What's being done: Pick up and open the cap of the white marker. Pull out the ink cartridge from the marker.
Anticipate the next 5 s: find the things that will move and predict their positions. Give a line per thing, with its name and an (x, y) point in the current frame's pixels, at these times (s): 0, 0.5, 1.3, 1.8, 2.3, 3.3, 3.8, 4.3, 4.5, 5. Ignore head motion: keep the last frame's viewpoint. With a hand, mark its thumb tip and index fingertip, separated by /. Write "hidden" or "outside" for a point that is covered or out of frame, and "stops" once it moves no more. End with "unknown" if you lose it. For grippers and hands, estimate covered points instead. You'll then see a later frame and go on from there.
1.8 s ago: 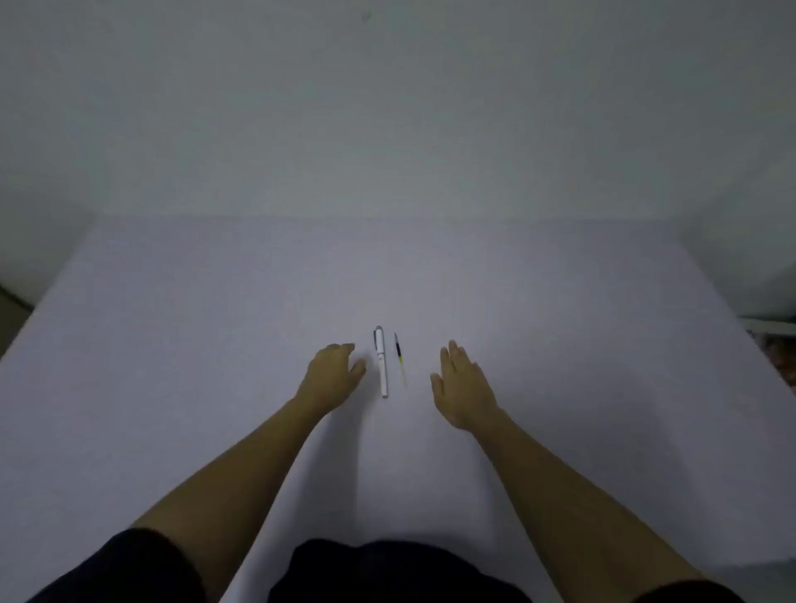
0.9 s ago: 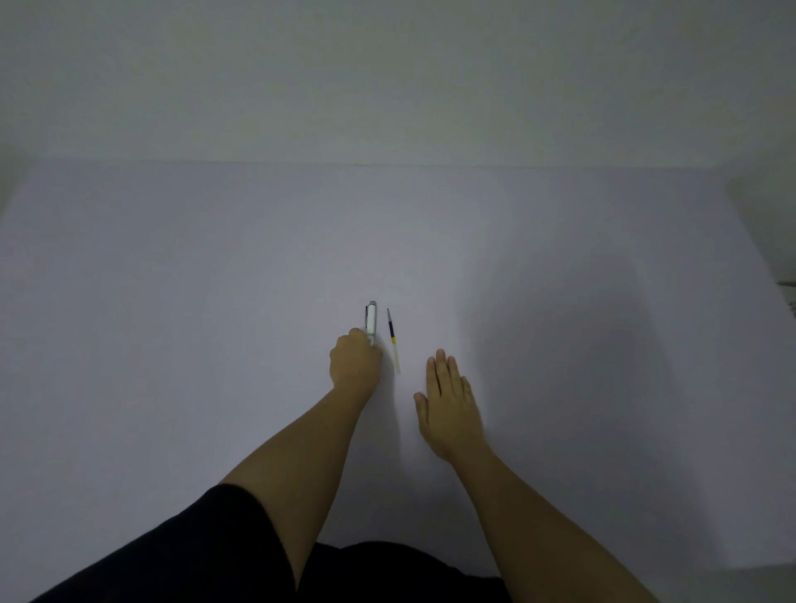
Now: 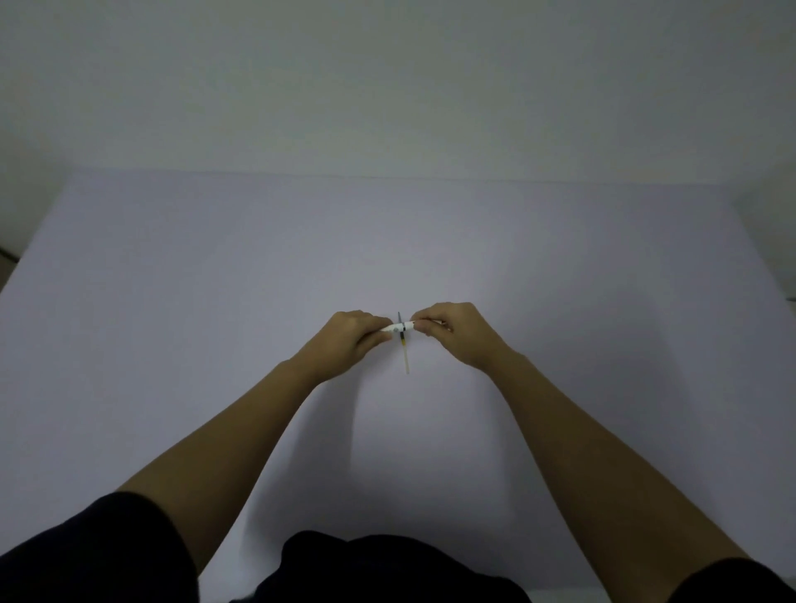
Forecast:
white pen barrel: (382, 329) (385, 335) (359, 319) (361, 320) (380, 319) (385, 316) stops
white pen cap with clip: (420, 324) (423, 329) (431, 342) stops
gray metallic pen grip tip: hidden hidden (387, 304) (388, 306) (407, 317) (413, 313) (418, 304) (410, 306) (418, 302) (417, 309)
left hand: (387, 331)/(392, 328) (387, 335)/(392, 337) (364, 318)/(357, 328) (365, 321)/(359, 330) (385, 319)/(390, 318) (387, 315)/(387, 323) (385, 311)/(391, 313) stops
right hand: (417, 322)/(410, 324) (423, 326)/(415, 321) (422, 345)/(439, 336) (427, 329)/(440, 324) (406, 311)/(413, 330) (415, 314)/(412, 313) (415, 318)/(413, 299) (410, 309)/(407, 305) (409, 313)/(408, 299) (414, 305)/(414, 310)

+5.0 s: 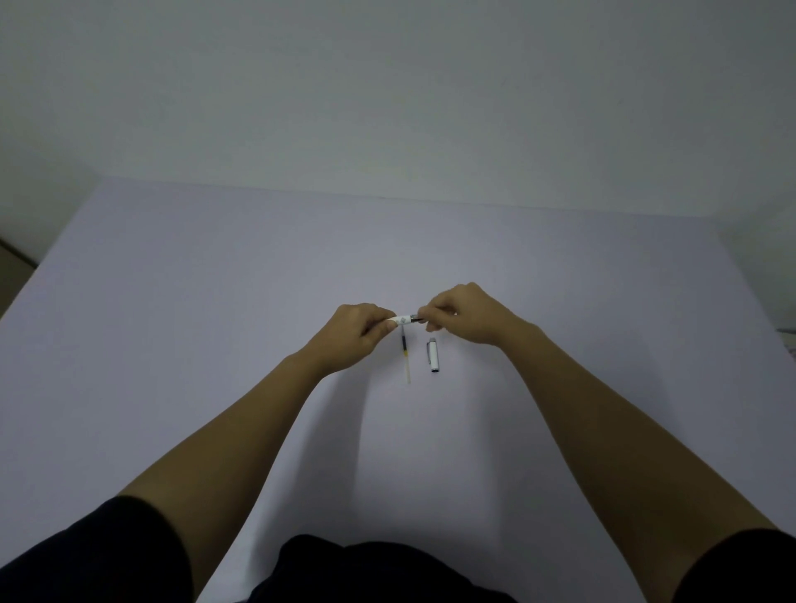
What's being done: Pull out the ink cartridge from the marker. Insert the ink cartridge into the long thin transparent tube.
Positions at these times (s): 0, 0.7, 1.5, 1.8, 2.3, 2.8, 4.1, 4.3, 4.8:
white pen barrel: (392, 320) (389, 316) (389, 316) (388, 320) (371, 325) (362, 322) (379, 323) (358, 339) (356, 312)
gray metallic pen grip tip: (422, 317) (416, 312) (422, 306) (421, 308) (425, 287) (461, 350) (446, 352) stops
white ink cartridge: hidden hidden hidden hidden (396, 311) (382, 307) (400, 309) (418, 304) (415, 352)
left hand: (393, 319)/(398, 324) (391, 315)/(387, 328) (389, 316)/(385, 328) (391, 319)/(407, 308) (387, 320)/(387, 329) (374, 315)/(374, 324) (393, 319)/(391, 326) (372, 333)/(371, 340) (363, 309)/(364, 302)
right hand: (419, 313)/(419, 318) (417, 306)/(416, 312) (423, 310)/(423, 306) (421, 303)/(421, 308) (425, 285)/(439, 277) (449, 359)/(459, 344) (413, 295)/(408, 296) (431, 285)/(426, 288) (411, 327)/(417, 332)

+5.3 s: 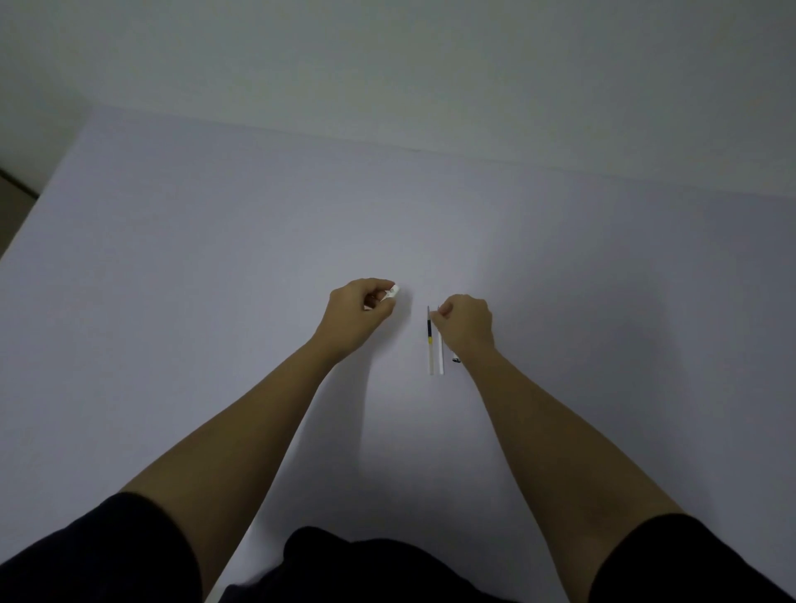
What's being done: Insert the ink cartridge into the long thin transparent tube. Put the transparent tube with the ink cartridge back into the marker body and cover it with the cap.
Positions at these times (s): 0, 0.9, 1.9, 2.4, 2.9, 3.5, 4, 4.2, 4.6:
white pen barrel: (382, 297) (375, 307) (391, 295) (392, 297) (402, 294) (396, 285) (394, 293) stops
gray metallic pen grip tip: (482, 356) (482, 356) (482, 356) (482, 356) (479, 352) (476, 349) (479, 291) (474, 287) (473, 286)
transparent refill tube with black and yellow bands: (430, 339) (428, 288) (451, 278) (454, 281) (430, 289) (427, 277) (425, 288) stops
left hand: (392, 294)/(393, 286) (385, 306)/(386, 304) (400, 296)/(403, 291) (400, 298)/(406, 290) (410, 294)/(413, 290) (403, 286)/(407, 280) (402, 295)/(404, 289) (402, 297)/(404, 292) (404, 301)/(406, 297)
right hand: (434, 315)/(442, 325) (435, 278)/(436, 278) (469, 269)/(464, 270) (471, 269)/(467, 270) (437, 285)/(432, 286) (474, 337)/(486, 333) (479, 288)/(482, 286) (476, 284)/(478, 282) (474, 284)/(476, 281)

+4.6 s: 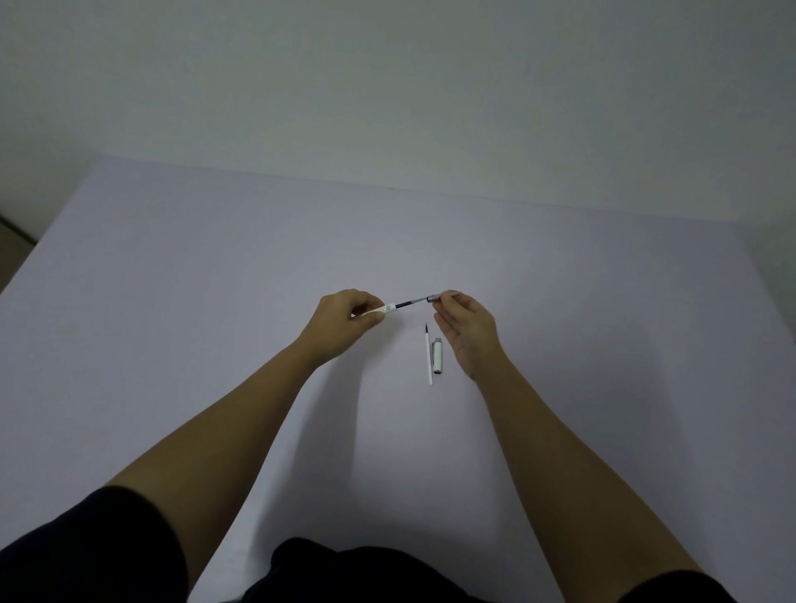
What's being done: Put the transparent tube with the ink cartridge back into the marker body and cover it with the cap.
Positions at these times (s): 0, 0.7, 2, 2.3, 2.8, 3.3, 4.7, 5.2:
white pen barrel: (373, 311) (376, 308) (375, 304) (376, 303) (376, 301) (383, 298) stops
gray metallic pen grip tip: (440, 297) (426, 302) (412, 303) (414, 304) (414, 301) (416, 297) (422, 296) (429, 292)
left hand: (381, 313)/(383, 311) (381, 310)/(388, 310) (383, 306)/(391, 306) (385, 304)/(393, 305) (386, 304)/(393, 302) (391, 300)/(398, 298) stops
right hand: (443, 297)/(444, 294) (426, 303)/(429, 297) (417, 303)/(415, 303) (419, 300)/(415, 304) (420, 294)/(417, 304) (421, 297)/(413, 294) (425, 291)/(423, 284) (425, 291)/(423, 288)

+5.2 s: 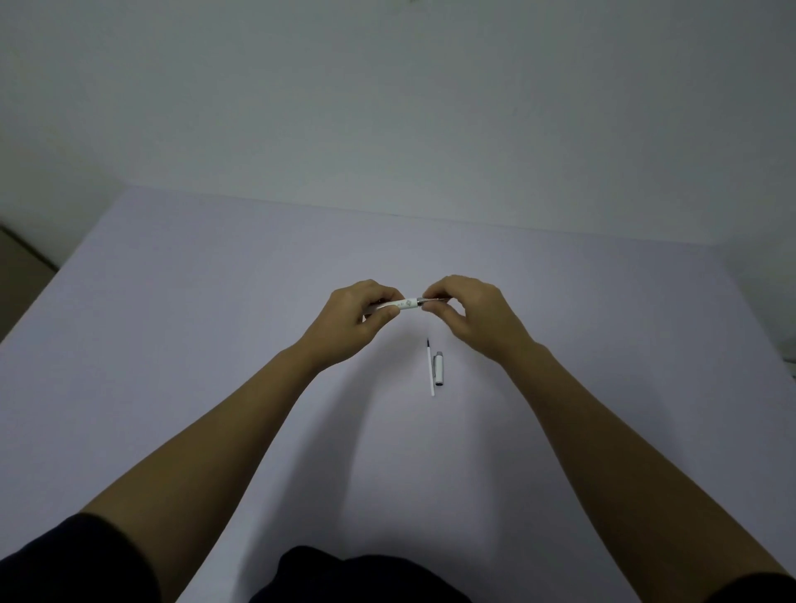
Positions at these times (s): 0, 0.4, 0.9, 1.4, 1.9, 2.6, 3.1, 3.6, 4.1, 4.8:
white pen barrel: (389, 305) (391, 305) (390, 305) (391, 308) (385, 310) (369, 301) (368, 320) (374, 315) (393, 350) (405, 367)
white pen cap with clip: (438, 368) (438, 368) (438, 368) (438, 368) (438, 368) (441, 367) (434, 302) (415, 302) (409, 321) (409, 340)
gray metallic pen grip tip: (432, 300) (426, 302) (432, 301) (425, 305) (423, 306) (407, 292) (403, 312) hidden hidden hidden
left hand: (396, 306)/(404, 302) (397, 306)/(406, 303) (395, 306)/(403, 303) (395, 310)/(403, 305) (387, 313)/(395, 307) (372, 301)/(380, 297) (371, 320)/(375, 317) (377, 313)/(383, 309) (395, 351)/(388, 355) (407, 364)/(399, 374)
right hand: (427, 300)/(426, 298) (429, 301)/(426, 300) (424, 307)/(425, 300) (426, 305)/(426, 302) (436, 289)/(428, 282) (441, 356)/(447, 365) (442, 302)/(438, 300) (421, 302)/(413, 301) (440, 324)/(432, 326) (450, 382)/(467, 359)

